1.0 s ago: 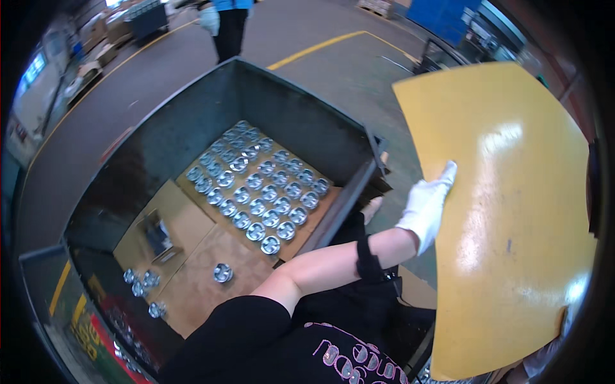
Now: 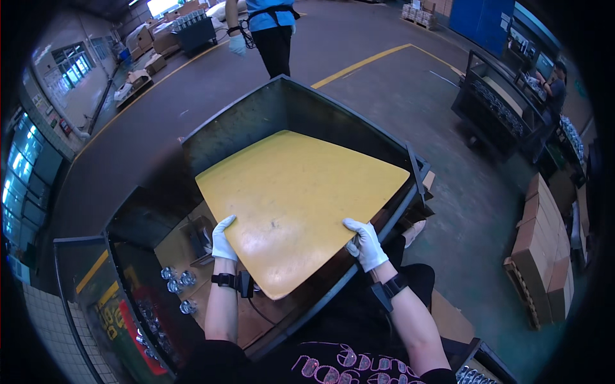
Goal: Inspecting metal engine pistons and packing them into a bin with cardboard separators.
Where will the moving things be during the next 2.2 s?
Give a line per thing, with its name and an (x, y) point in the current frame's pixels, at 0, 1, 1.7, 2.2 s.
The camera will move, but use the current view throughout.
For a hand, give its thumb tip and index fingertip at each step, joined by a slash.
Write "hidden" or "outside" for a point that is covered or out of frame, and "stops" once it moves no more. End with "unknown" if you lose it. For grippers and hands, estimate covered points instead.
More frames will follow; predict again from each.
yellow separator sheet: (293, 204) (313, 200) (298, 204) (298, 204)
left hand: (230, 218)/(238, 211) (274, 220)/(283, 220) (250, 234)/(263, 240) (312, 257)/(320, 255)
right hand: (346, 220)/(341, 222) (354, 236)/(357, 231) (338, 229)/(338, 219) (403, 264)/(404, 252)

